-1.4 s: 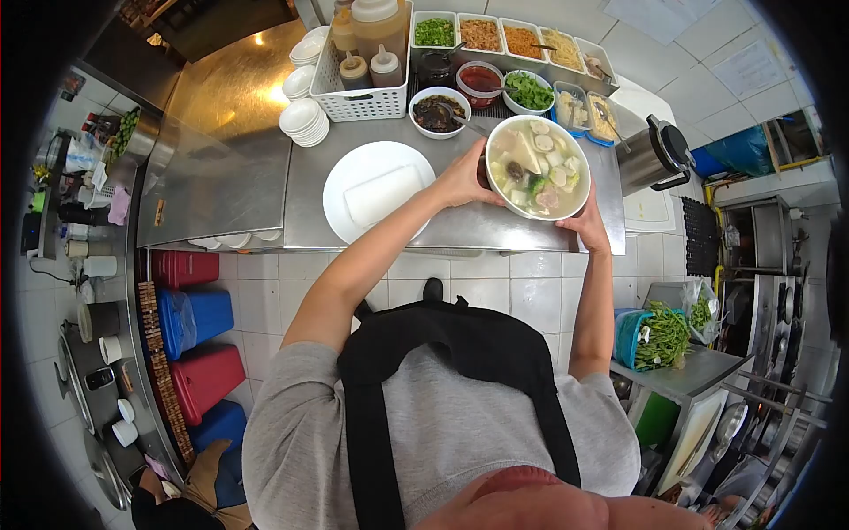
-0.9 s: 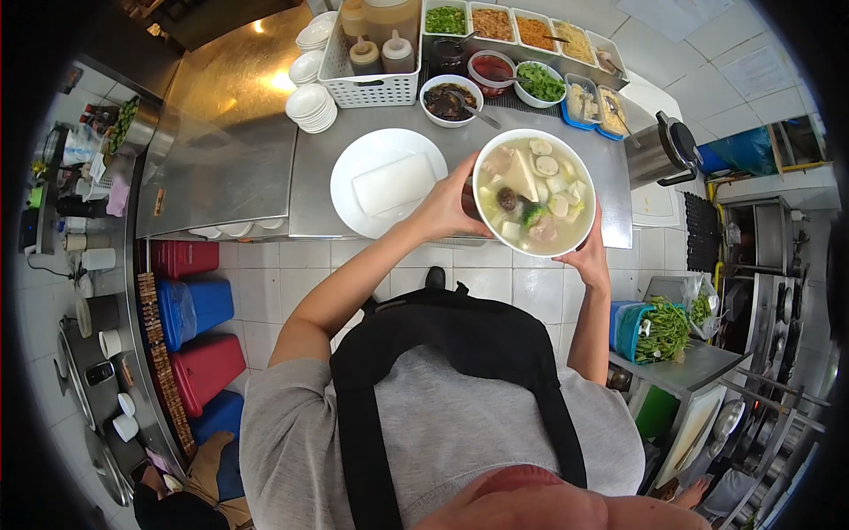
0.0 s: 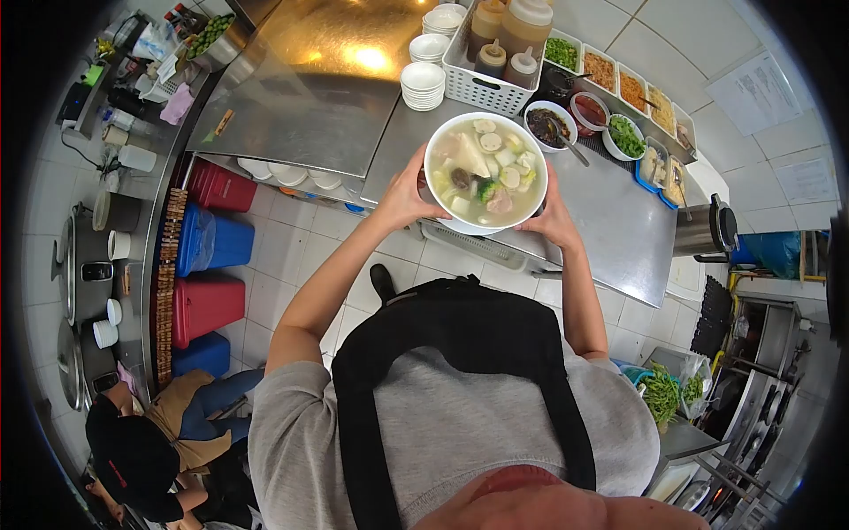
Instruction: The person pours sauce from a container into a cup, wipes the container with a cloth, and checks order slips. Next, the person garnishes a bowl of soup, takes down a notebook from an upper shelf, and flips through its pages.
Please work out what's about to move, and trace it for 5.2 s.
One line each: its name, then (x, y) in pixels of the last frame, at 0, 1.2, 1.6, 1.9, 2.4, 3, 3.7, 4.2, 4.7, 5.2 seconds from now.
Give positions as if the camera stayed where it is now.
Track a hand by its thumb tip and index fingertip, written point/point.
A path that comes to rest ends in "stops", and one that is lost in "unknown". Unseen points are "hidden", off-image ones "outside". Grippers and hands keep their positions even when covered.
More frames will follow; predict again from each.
left hand: (450, 216)/(433, 142) (354, 258)/(344, 240) (359, 331)/(350, 330) (360, 350)/(354, 349) (400, 316)/(394, 312) (395, 325)/(392, 324) (397, 333)/(394, 333) (394, 335)/(390, 335) (405, 258)/(407, 254) (493, 226)/(443, 178)
right hand: (510, 230)/(540, 155) (583, 64)/(582, 55) (553, 49)/(551, 43) (559, 40)/(560, 38) (564, 58)/(555, 52) (540, 99)/(532, 89) (584, 61)/(586, 59) (615, 40)/(609, 35) (499, 138)/(484, 126) (542, 148)/(534, 125)

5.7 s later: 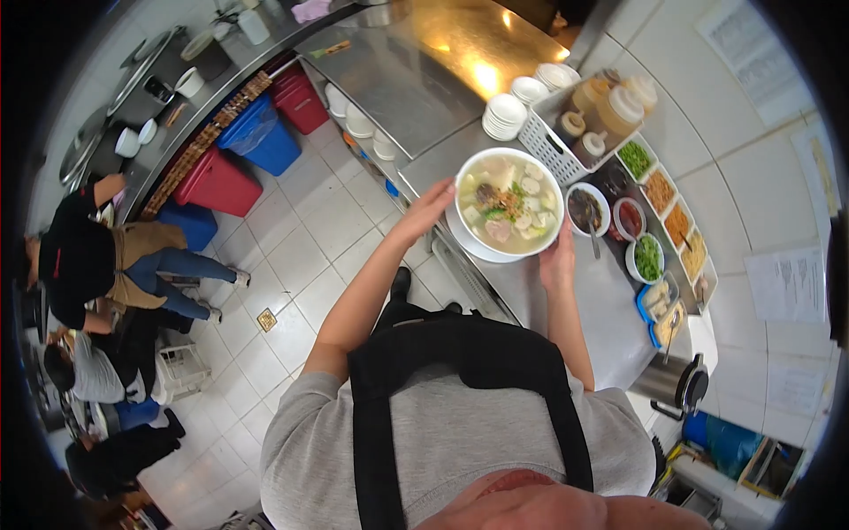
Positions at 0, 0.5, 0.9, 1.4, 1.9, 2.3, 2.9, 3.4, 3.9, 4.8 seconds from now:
white bowl of soup: (508, 201) (464, 173) (415, 109) (425, 51) (420, 27) (420, 27) (420, 27) (420, 27) (420, 27) hidden
white plate with napkin: (499, 213) (460, 185) (414, 122) (424, 65) (422, 41) (422, 41) (422, 41) (422, 41) (422, 41) hidden
large plastic sauce container: (207, 56) (207, 56) (207, 56) (207, 56) (207, 56) (207, 56) (207, 56) (212, 41) (241, 14) (241, 11)
translucent plastic bottle: (253, 26) (253, 26) (253, 26) (253, 26) (253, 26) (253, 26) (253, 26) (253, 26) (252, 22) (260, 6)
pink cloth: (312, 9) (312, 9) (312, 9) (312, 9) (312, 9) (306, 8) (282, 5) stops
left hand: (453, 187)/(451, 178) (418, 148)/(421, 137) (375, 88)/(382, 88) (390, 30)/(400, 39) (335, 12)/(330, 5) (276, 34)/(284, 29) (174, 90)/(172, 90) (204, 53)/(199, 48) (237, 21)/(229, 19) (178, 79)/(189, 82)
right hand: (570, 223)/(559, 207) (521, 198)/(515, 186) (468, 131)/(471, 127) (480, 74)/(480, 72) outside (302, 15)/(306, 5) (218, 33)/(220, 19) (212, 42)/(223, 24) (247, 28)/(265, 3) (211, 76)/(214, 62)

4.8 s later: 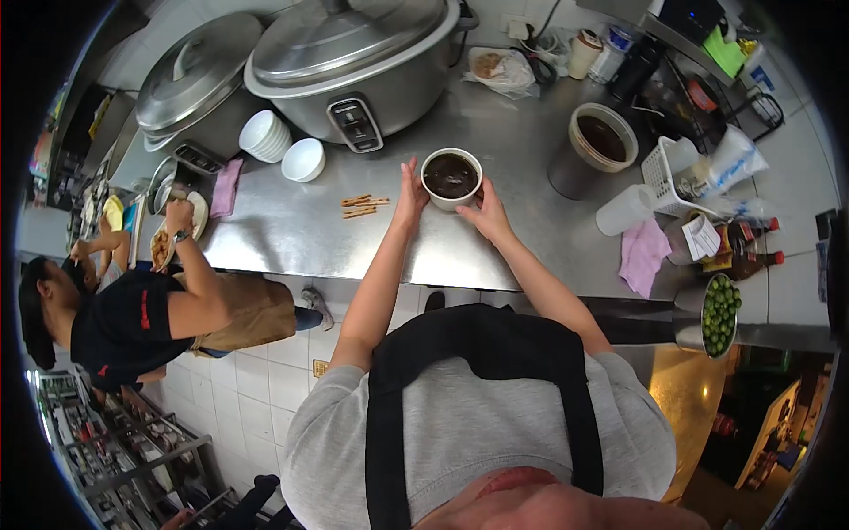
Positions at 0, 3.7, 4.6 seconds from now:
white cup of dark sauce: (451, 179) (563, 219) (563, 219)

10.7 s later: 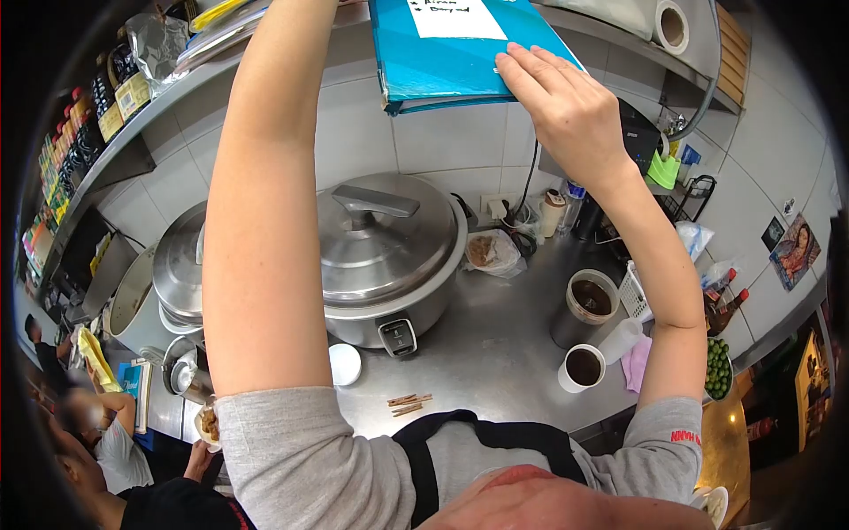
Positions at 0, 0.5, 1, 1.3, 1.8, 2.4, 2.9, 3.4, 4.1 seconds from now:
blue record book with bulleted label: hidden hidden (470, 495) outside (393, 510) (388, 469) outside outside outside

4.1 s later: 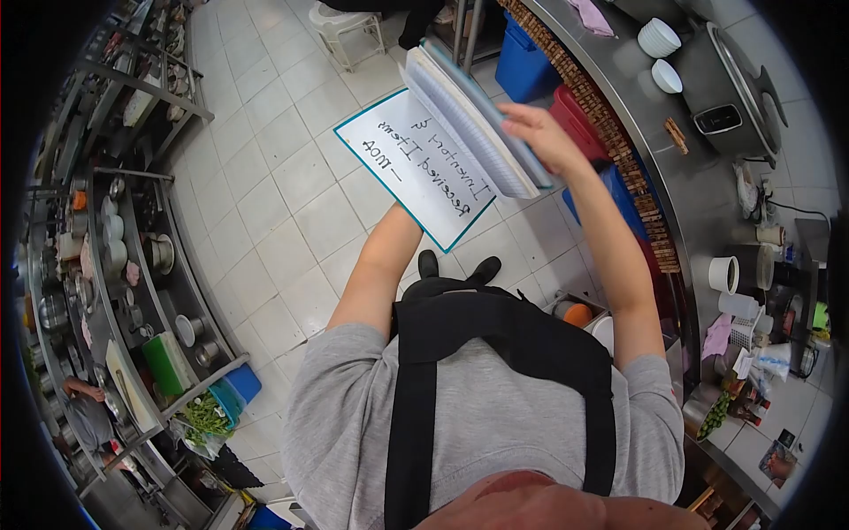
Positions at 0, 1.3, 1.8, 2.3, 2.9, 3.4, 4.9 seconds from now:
blue record book with bulleted label: (444, 143) (502, 90) (544, 46) (538, 22) (529, 18) outside outside
right hand: (503, 121)/(492, 107) (532, 96)/(524, 96) (584, 59)/(570, 53) (571, 40)/(564, 36) (562, 37)/(557, 34) outside (580, 5)/outside

